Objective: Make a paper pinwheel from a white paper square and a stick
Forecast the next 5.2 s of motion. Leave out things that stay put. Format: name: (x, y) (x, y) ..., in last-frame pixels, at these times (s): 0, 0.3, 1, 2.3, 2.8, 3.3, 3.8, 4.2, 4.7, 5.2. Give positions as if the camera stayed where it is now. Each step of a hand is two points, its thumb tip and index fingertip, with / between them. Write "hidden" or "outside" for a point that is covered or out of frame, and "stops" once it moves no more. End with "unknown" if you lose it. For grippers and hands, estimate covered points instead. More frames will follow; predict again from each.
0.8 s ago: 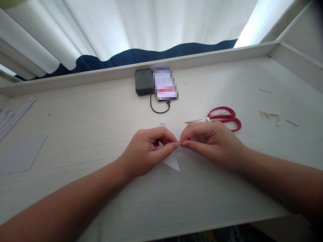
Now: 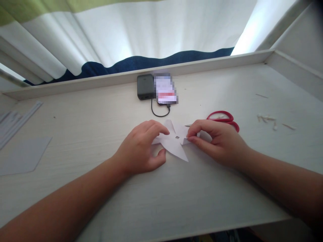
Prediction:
red-handled scissors: (216, 120) (216, 120) (216, 120) (210, 121) (214, 116) (210, 128) (209, 149) (208, 158) (206, 160) (205, 162)
white paper pinwheel: (176, 140) (176, 140) (182, 146) (165, 131) (169, 131) (164, 134) (161, 132) (160, 133) (158, 132) (160, 134)
left hand: (162, 150)/(168, 137) (158, 146)/(165, 134) (171, 151)/(174, 144) (163, 137)/(164, 133) (165, 138)/(164, 132) (166, 140)/(165, 140) (162, 139)/(163, 141) (164, 140)/(163, 141) (163, 140)/(162, 139) (165, 143)/(165, 141)
right hand: (191, 140)/(189, 140) (193, 140)/(190, 139) (195, 150)/(191, 150) (214, 125)/(207, 122) (216, 121)/(214, 118) (214, 139)/(213, 127) (209, 165)/(212, 160) (214, 190)/(228, 185) unknown

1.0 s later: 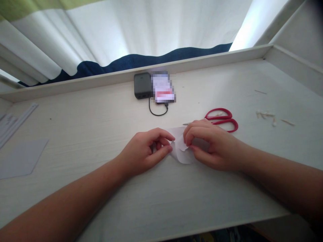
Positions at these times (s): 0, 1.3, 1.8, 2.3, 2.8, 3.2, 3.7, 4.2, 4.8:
red-handled scissors: (214, 120) (209, 119) (212, 113) (208, 126) (207, 148) (207, 157) (205, 159) (203, 161) (203, 161)
white paper pinwheel: (180, 145) (163, 130) (167, 130) (162, 133) (158, 131) (158, 132) (156, 131) (158, 133) (159, 135)
left hand: (169, 150)/(172, 143) (161, 137)/(162, 132) (163, 137)/(162, 131) (164, 140)/(163, 139) (160, 139)/(161, 140) (162, 140)/(161, 140) (161, 139)/(160, 139) (163, 142)/(163, 140) (166, 143)/(164, 142)
right hand: (193, 149)/(189, 149) (213, 122)/(206, 120) (214, 119)/(213, 116) (213, 137)/(211, 125) (208, 164)/(211, 159) (213, 189)/(227, 184) unknown

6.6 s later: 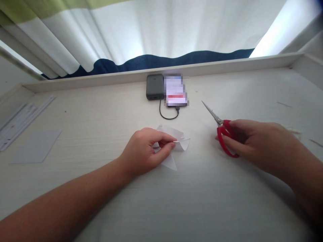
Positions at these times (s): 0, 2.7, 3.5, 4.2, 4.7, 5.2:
red-handled scissors: (223, 130) (214, 164) (211, 161) stops
white paper pinwheel: (173, 143) (168, 134) (165, 130) (166, 126) (169, 125) (172, 132)
left hand: (172, 146)/(176, 143) (166, 139)/(166, 135) (162, 135)/(152, 132) (165, 133)/(159, 122) (164, 133)/(163, 125) (166, 140)/(168, 131)
right hand: (219, 139)/(224, 134) (211, 174)/(214, 170) (209, 174)/(212, 170) (209, 171)/(212, 171) (211, 169)/(211, 171) (211, 174)/(212, 171)

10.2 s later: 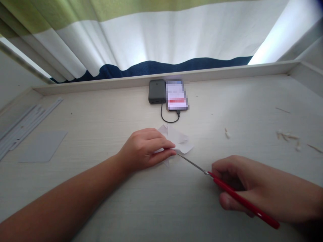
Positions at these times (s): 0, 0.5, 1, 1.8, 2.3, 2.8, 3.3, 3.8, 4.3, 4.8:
red-handled scissors: (220, 183) (221, 184) (222, 182) (225, 179) (223, 180) (222, 180) (221, 180) (219, 179) (217, 175) (214, 159)
left hand: (173, 155)/(175, 149) (174, 158)/(177, 151) (175, 159)/(177, 154) (171, 153)/(174, 150) (173, 155)/(177, 152) (172, 156)/(176, 152) (172, 156)/(176, 152) (172, 156)/(176, 152) (171, 150)/(175, 150) (169, 149)/(170, 149)

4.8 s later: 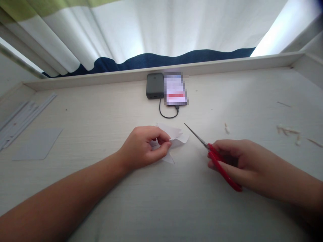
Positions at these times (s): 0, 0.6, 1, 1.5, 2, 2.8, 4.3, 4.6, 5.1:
red-handled scissors: (213, 154) (211, 138) (210, 140) (215, 130) stops
white paper pinwheel: (171, 139) (175, 139) (180, 142) (173, 136) (165, 137) (167, 142) (168, 143) (168, 143) (166, 138)
left hand: (167, 145)/(168, 144) (163, 150)/(167, 149) (165, 151)/(167, 149) (166, 143)/(165, 143) (168, 139)/(167, 140) (169, 140)/(168, 142) (169, 141)/(168, 144) (168, 140)/(169, 143) (150, 117)/(154, 119)
right hand: (207, 167)/(217, 168) (210, 145)/(217, 151) (212, 142)/(219, 149) (198, 143)/(193, 138) (173, 137)/(173, 140) (173, 140)/(172, 142) (173, 143)/(173, 146) (173, 142)/(174, 146) (180, 141)/(182, 142)

